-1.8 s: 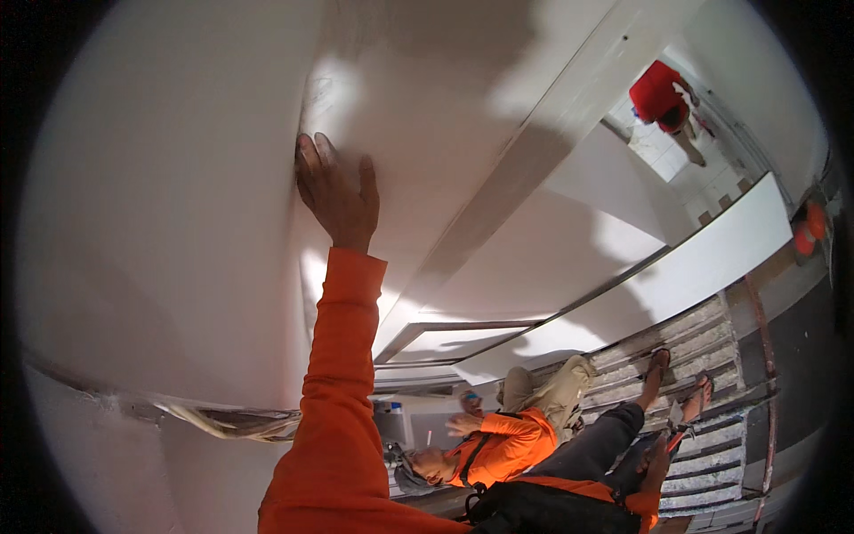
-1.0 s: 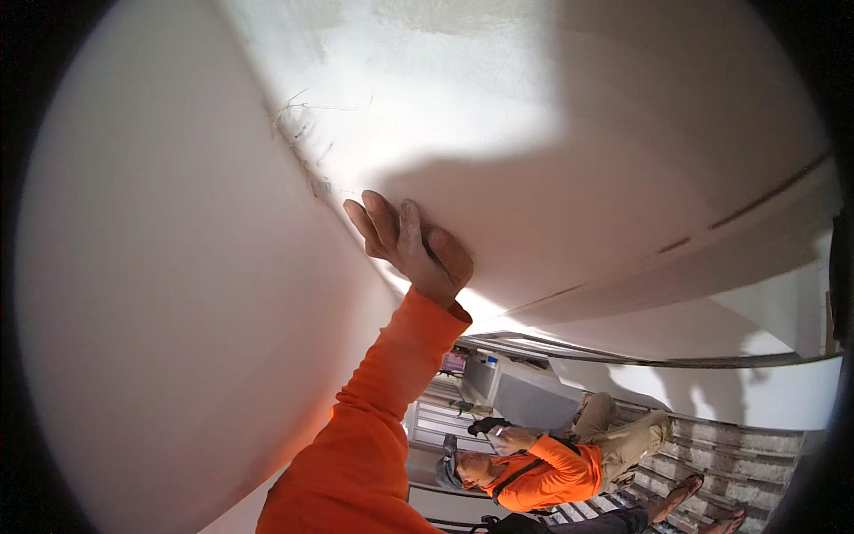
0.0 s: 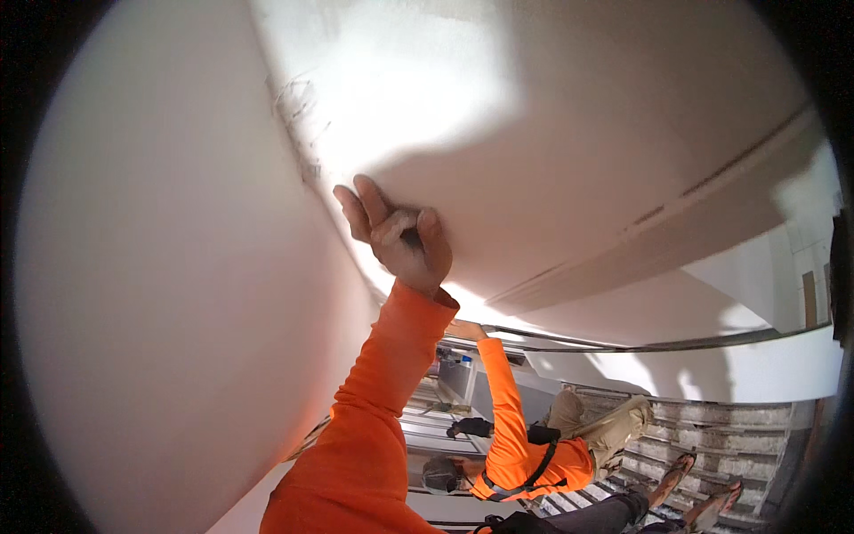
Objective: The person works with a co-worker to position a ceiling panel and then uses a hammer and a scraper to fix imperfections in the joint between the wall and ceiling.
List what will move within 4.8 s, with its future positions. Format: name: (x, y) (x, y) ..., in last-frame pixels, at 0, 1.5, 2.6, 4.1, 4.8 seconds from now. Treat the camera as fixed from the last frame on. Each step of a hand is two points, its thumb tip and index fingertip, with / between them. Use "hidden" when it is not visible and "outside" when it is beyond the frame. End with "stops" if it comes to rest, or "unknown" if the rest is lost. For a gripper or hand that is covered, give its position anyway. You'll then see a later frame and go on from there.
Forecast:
claw hammer with orange handle: hidden (601, 415) (665, 407) (587, 365) (511, 337)
scraper with gray and yellow handle: hidden (398, 271) (426, 270) (377, 224) (363, 233)
left hand: (431, 209)/(419, 215) (360, 264)/(384, 224) (398, 242)/(430, 240) (336, 201)/(359, 199) (327, 201)/(343, 210)
right hand: (674, 533)/outside (574, 446)/(596, 418) (627, 450)/(631, 397) (529, 442)/(520, 408) (509, 445)/(513, 424)

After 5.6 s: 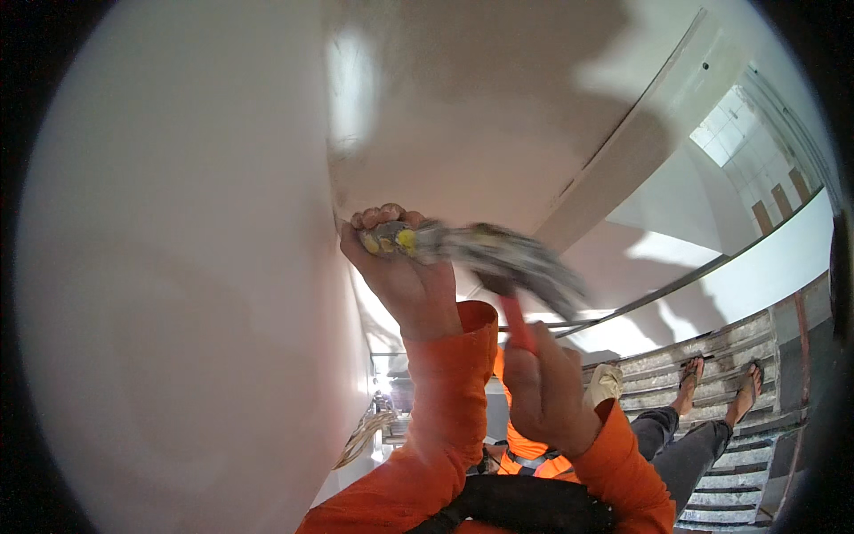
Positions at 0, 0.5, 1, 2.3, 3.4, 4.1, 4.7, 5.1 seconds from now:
claw hammer with orange handle: (507, 291) (598, 266) (555, 280) (492, 276) (465, 302) (557, 293) (630, 305) (629, 314)
scraper with gray and yellow handle: (384, 239) (427, 277) (401, 254) (384, 240) (380, 240) (413, 286) (544, 305) (545, 322)
left hand: (346, 219)/(365, 219) (400, 258)/(423, 260) (369, 244)/(392, 237) (342, 231)/(367, 222) (344, 235)/(370, 226) (398, 278)/(418, 281) (395, 268)/(404, 260) (339, 224)/(352, 218)
right hand: (503, 360)/(503, 341) (584, 332)/(576, 344) (557, 334)/(551, 346) (505, 346)/(508, 335) (481, 353)/(484, 340) (548, 348)/(552, 353) (559, 358)/(566, 332) (565, 368)/(574, 345)

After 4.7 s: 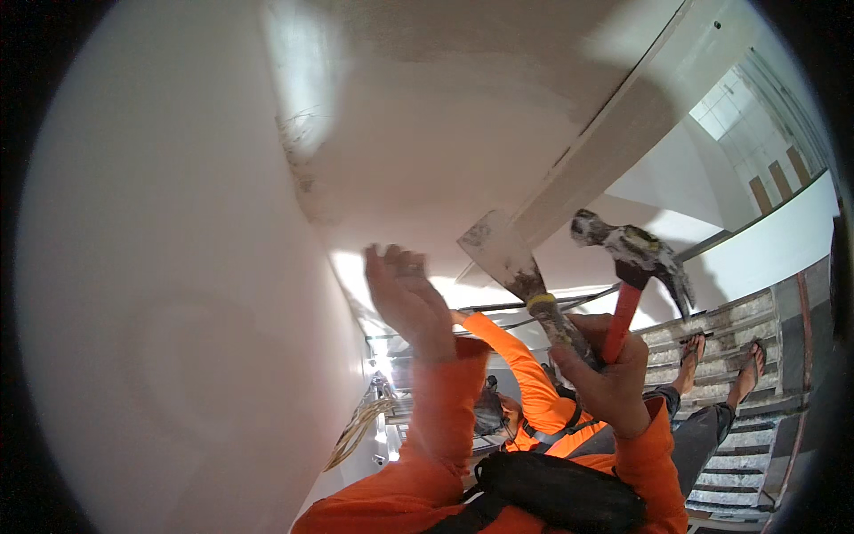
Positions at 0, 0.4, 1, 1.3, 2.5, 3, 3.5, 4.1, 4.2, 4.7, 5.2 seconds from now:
claw hammer with orange handle: (630, 291) (629, 301) (650, 329) (657, 325) (643, 388) (665, 400) (684, 383) (690, 383) (692, 385) (695, 399) (661, 326)
scraper with gray and yellow handle: (534, 294) (536, 312) (547, 332) (552, 326) (599, 396) hidden hidden hidden hidden hidden (603, 317)
left hand: (367, 261)/(378, 251) (307, 217)/(321, 209) (313, 248)/(332, 251) (520, 290)/(520, 277) (362, 282)/(366, 294) (383, 277)/(389, 293) (403, 211)/(403, 231) (400, 229)/(404, 248) (395, 235)/(400, 253) (374, 257)/(382, 276) (523, 318)/(565, 291)
right hand: (552, 352)/(559, 323) (559, 363)/(568, 336) (567, 372)/(579, 347) (564, 367)/(572, 344) (612, 413)/(628, 410) (662, 406)/(653, 417) (672, 389)/(667, 400) (696, 375)/(697, 381) (700, 374)/(702, 378) (693, 392)/(699, 392) (608, 366)/(620, 342)

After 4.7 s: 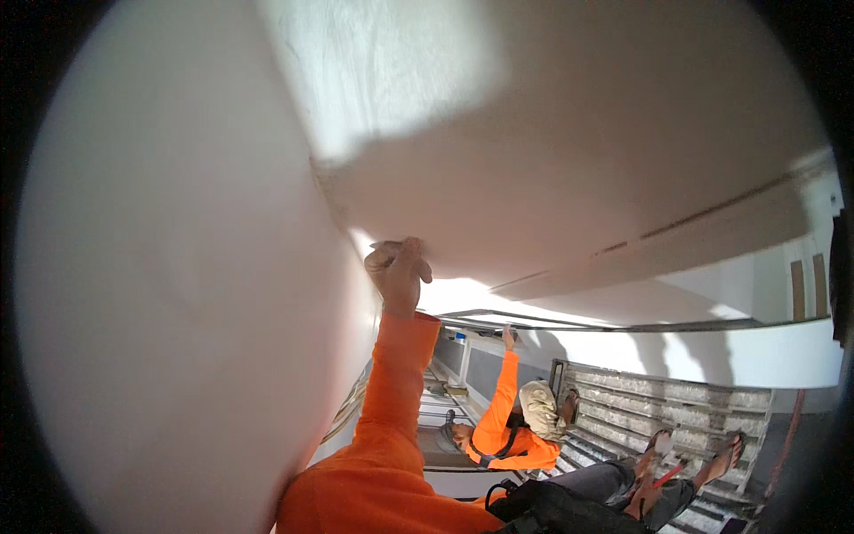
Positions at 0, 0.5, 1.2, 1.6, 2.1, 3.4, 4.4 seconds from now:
claw hammer with orange handle: (671, 473) (665, 399) (606, 339) (646, 292) (589, 249) (698, 270) (638, 271)
scraper with gray and yellow handle: hidden (615, 370) (435, 215) (424, 195) (412, 182) (404, 179) (410, 197)
left hand: (411, 240)/(413, 260) (538, 348)/(587, 332) (408, 229)/(420, 187) (402, 213)/(407, 167) (388, 206)/(398, 173) (373, 208)/(383, 169) (374, 216)/(389, 180)
right hand: (672, 465)/(677, 467) (602, 421)/(622, 400) (578, 398)/(586, 353) (609, 372)/(606, 330) (580, 339)/(554, 322) (576, 327)/(553, 331) (556, 343)/(542, 347)

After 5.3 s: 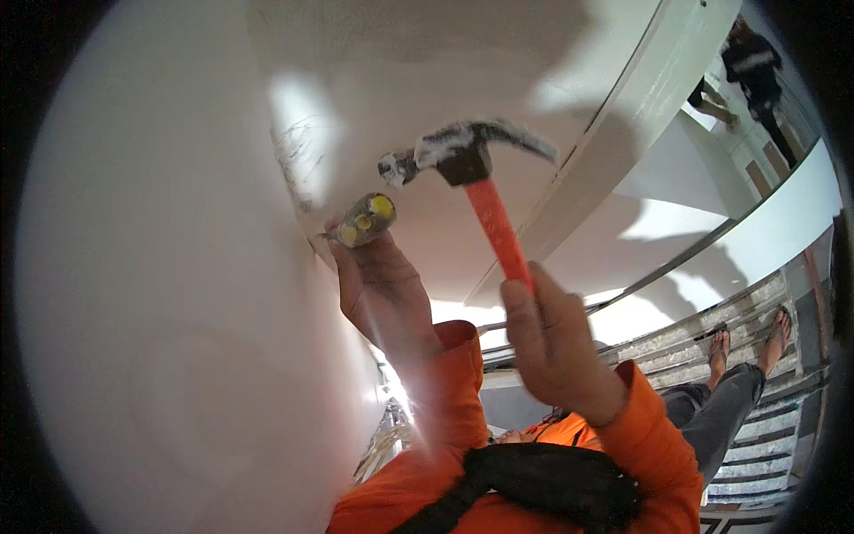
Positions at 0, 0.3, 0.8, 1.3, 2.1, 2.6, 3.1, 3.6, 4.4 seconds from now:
claw hammer with orange handle: (483, 200) (537, 194) (522, 224) (592, 237) (641, 219) (468, 296) (535, 240) (527, 238) (538, 232)
scraper with gray and yellow handle: (354, 227) (359, 234) (365, 240) (422, 294) (403, 246) (398, 244) (383, 242) (385, 245) (391, 239)
left hand: (328, 254)/(334, 221) (329, 255)/(337, 218) (342, 260)/(348, 228) (412, 298)/(410, 274) (369, 268)/(367, 233) (363, 268)/(368, 234) (349, 266)/(357, 230) (349, 269)/(355, 233) (358, 259)/(364, 223)
right hand: (508, 304)/(516, 311) (527, 302)/(526, 317) (543, 309)/(538, 316) (585, 322)/(576, 332) (616, 306)/(590, 330) (532, 345)/(533, 350) (583, 319)/(562, 336) (544, 322)/(538, 332) (558, 311)/(548, 332)

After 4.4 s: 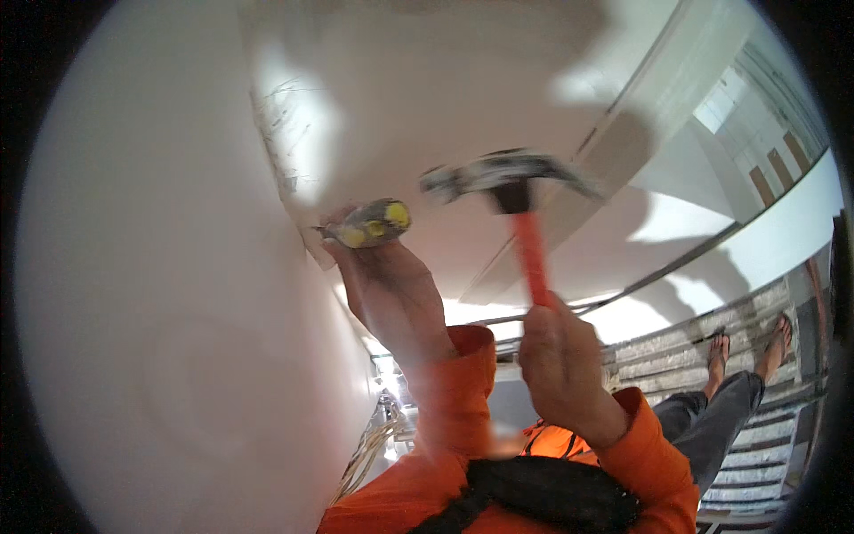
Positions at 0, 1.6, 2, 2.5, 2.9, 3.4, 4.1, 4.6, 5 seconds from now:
claw hammer with orange handle: (523, 224) (729, 346) (713, 420) (708, 410) (704, 403) (707, 405) (678, 387) (709, 420) (691, 429)
scraper with gray and yellow handle: (360, 230) (367, 111) (386, 133) (396, 260) (388, 235) (395, 212) (665, 368) (709, 405) (693, 414)
left hand: (324, 251)/(331, 212) (337, 113)/(350, 90) (346, 136)/(365, 107) (370, 241)/(388, 241) (351, 220)/(359, 199) (358, 199)/(363, 190) (663, 363)/(670, 371) (318, 176)/(341, 182) (323, 187)/(351, 198)
right hand: (543, 314)/(531, 336) (712, 366)/(692, 377) (710, 416)/(696, 423) (702, 414)/(690, 423) (696, 404)/(687, 412) (698, 403)/(689, 412) (649, 411)/(650, 415) (691, 424)/(684, 430) (678, 425)/(667, 431)

